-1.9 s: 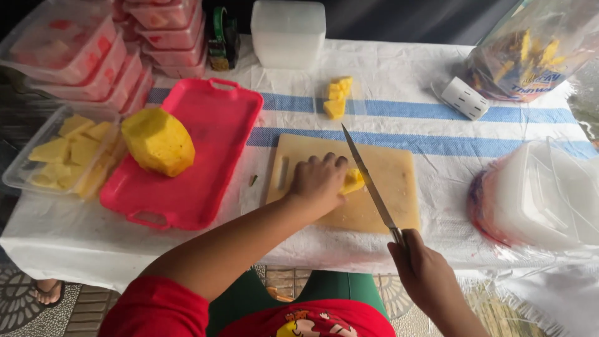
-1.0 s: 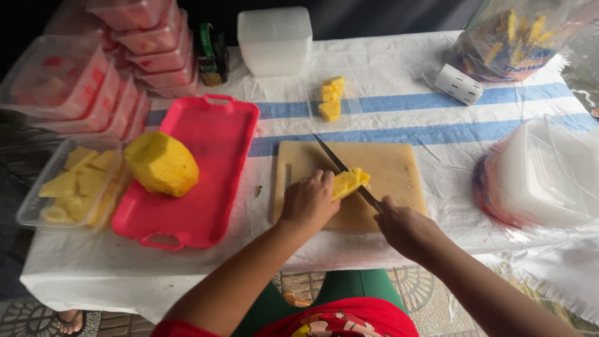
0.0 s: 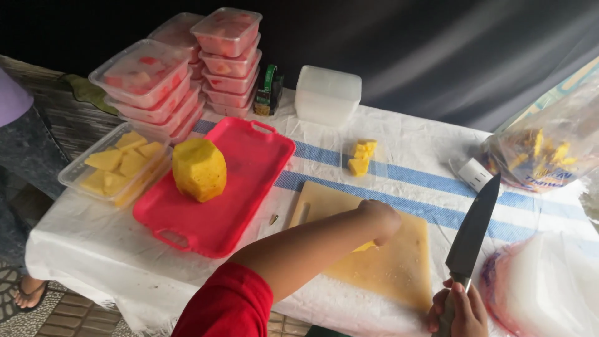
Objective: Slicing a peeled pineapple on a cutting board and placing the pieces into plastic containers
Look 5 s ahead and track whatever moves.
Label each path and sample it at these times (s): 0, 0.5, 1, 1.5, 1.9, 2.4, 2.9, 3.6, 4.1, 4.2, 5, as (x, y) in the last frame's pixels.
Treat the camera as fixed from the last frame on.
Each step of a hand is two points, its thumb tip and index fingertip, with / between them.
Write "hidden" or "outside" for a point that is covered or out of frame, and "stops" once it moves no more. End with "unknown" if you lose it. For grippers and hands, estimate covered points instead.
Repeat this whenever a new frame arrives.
large kitchen knife: (466, 247) (467, 247) (464, 246) (456, 246) (456, 245) (456, 246) (455, 252) (457, 255) (463, 257) (464, 250) (453, 254)
small pineapple chunk: (377, 229) (377, 226) (382, 238) (378, 164) (373, 172) stops
left hand: (380, 244)/(386, 229) (382, 221)/(377, 215) (370, 242)/(384, 240) (387, 164)/(384, 157) (372, 169)/(370, 158) (373, 168)/(375, 149) (348, 239)/(341, 204) (319, 251)/(312, 215) (322, 249)/(316, 219) (323, 244)/(314, 214) (347, 271)/(344, 217)
right hand: (456, 283)/(446, 286) (456, 286)/(443, 288) (455, 285)/(442, 284) (450, 282)/(439, 285) (449, 282)/(438, 284) (450, 280)/(439, 283) (447, 279)/(438, 283) (452, 277)/(442, 281) (457, 278)/(447, 282) (457, 278)/(447, 281) (447, 275)/(440, 279)

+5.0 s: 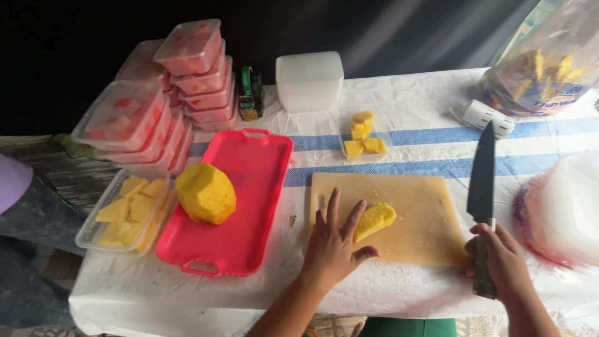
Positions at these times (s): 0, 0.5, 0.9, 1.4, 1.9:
large kitchen knife: (481, 204) (463, 203) (413, 237) (415, 244) (421, 245)
left hand: (380, 253)/(362, 201) (359, 252)/(335, 210) (357, 243)/(344, 221) (362, 233)/(353, 208) (366, 228)/(357, 209)
right hand: (480, 226)/(474, 232) (461, 227)/(461, 237) (432, 281)/(445, 285) (438, 291)/(459, 294) (443, 284)/(464, 290)

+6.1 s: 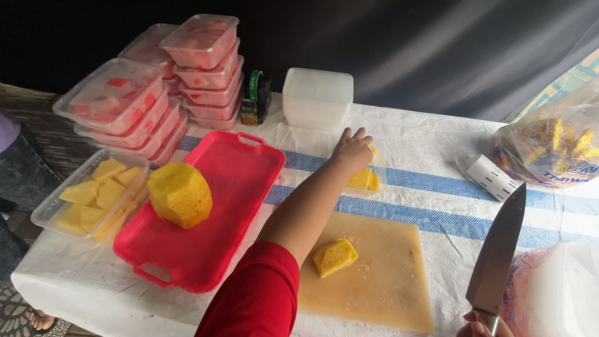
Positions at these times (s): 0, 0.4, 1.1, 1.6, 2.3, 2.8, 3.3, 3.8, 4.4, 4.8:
large kitchen knife: hidden (487, 279) (488, 277) (488, 275) (484, 273) (394, 280) (426, 261) (447, 278) (444, 268) (444, 265)
small pineapple chunk: (371, 153) (373, 158) (350, 155) (355, 163) (364, 179) stops
left hand: (368, 155)/(369, 161) (370, 159)/(378, 160) (375, 178)/(378, 161) (367, 167)/(359, 153) (362, 191)/(360, 172) (330, 276)/(330, 232) (249, 227)/(201, 188) (274, 293)/(233, 257) (286, 296)/(250, 247) (296, 304)/(256, 243)

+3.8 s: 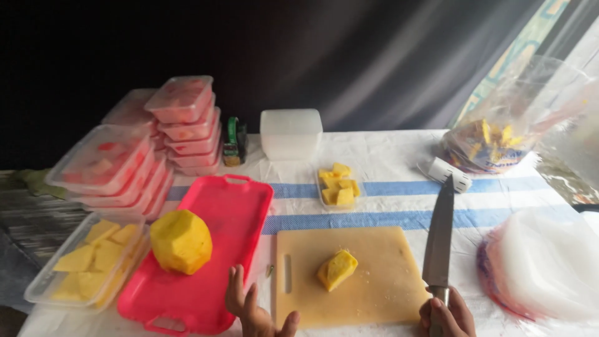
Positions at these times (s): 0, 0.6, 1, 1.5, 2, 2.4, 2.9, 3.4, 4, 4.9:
large kitchen knife: (437, 264) (433, 257) (433, 255) (434, 256) (434, 259) (432, 255) (432, 254) (433, 253) (390, 292) (405, 280)
left hand: (295, 312)/(251, 285) (305, 312)/(265, 273) (315, 320)/(268, 270) (315, 318)/(269, 266) (228, 287)/(147, 302) (314, 300)/(311, 282) (333, 291)/(329, 276) (331, 291)/(328, 279) (336, 290)/(324, 266) (332, 288)/(322, 266)
right hand: (434, 300)/(425, 293) (432, 297)/(425, 288) (433, 297)/(426, 289) (433, 295)/(427, 289) (434, 299)/(429, 292) (429, 296)/(427, 289) (430, 296)/(425, 288) (431, 294)/(426, 287) (416, 332)/(422, 322) (429, 306)/(431, 304)

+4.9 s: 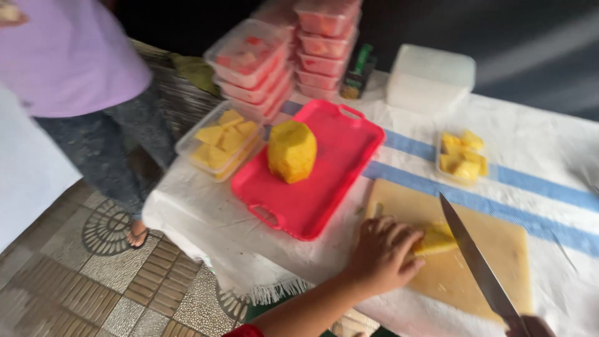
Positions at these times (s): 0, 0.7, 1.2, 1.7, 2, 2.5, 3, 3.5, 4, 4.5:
large kitchen knife: (491, 288) (493, 301) (476, 278) (454, 273) (452, 270) outside outside (588, 301) stops
long peeled pineapple wedge: (434, 240) (437, 242) (442, 239) (439, 242) (450, 243) (431, 244) stops
small pineapple chunk: hidden hidden hidden (457, 237) (459, 241) (456, 234) (479, 145) (463, 149) stops
left hand: (420, 261)/(417, 236) (423, 261)/(422, 233) (433, 255)/(438, 232) (428, 256)/(437, 233) (460, 246)/(473, 233) (452, 245)/(454, 231) (489, 153)/(470, 142) (483, 219)/(486, 178) (413, 281)/(386, 222) (405, 277)/(390, 220)
right hand: (511, 327)/(513, 326) outside (489, 321)/(510, 325) (461, 310)/(477, 313) (457, 304)/(471, 304) outside outside outside (576, 325)/(560, 333) (579, 328)/(569, 336)

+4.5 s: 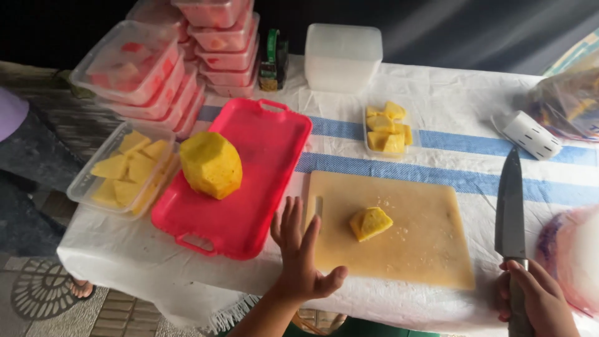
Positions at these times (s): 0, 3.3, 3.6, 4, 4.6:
large kitchen knife: (511, 234) (498, 224) (505, 236) stops
left hand: (342, 272)/(316, 218) (339, 260)/(316, 210) (343, 269)/(316, 211) (346, 269)/(317, 211) (351, 268)/(321, 208)
right hand: (509, 262)/(503, 271) (498, 250)/(490, 255) (505, 259)/(500, 268) stops

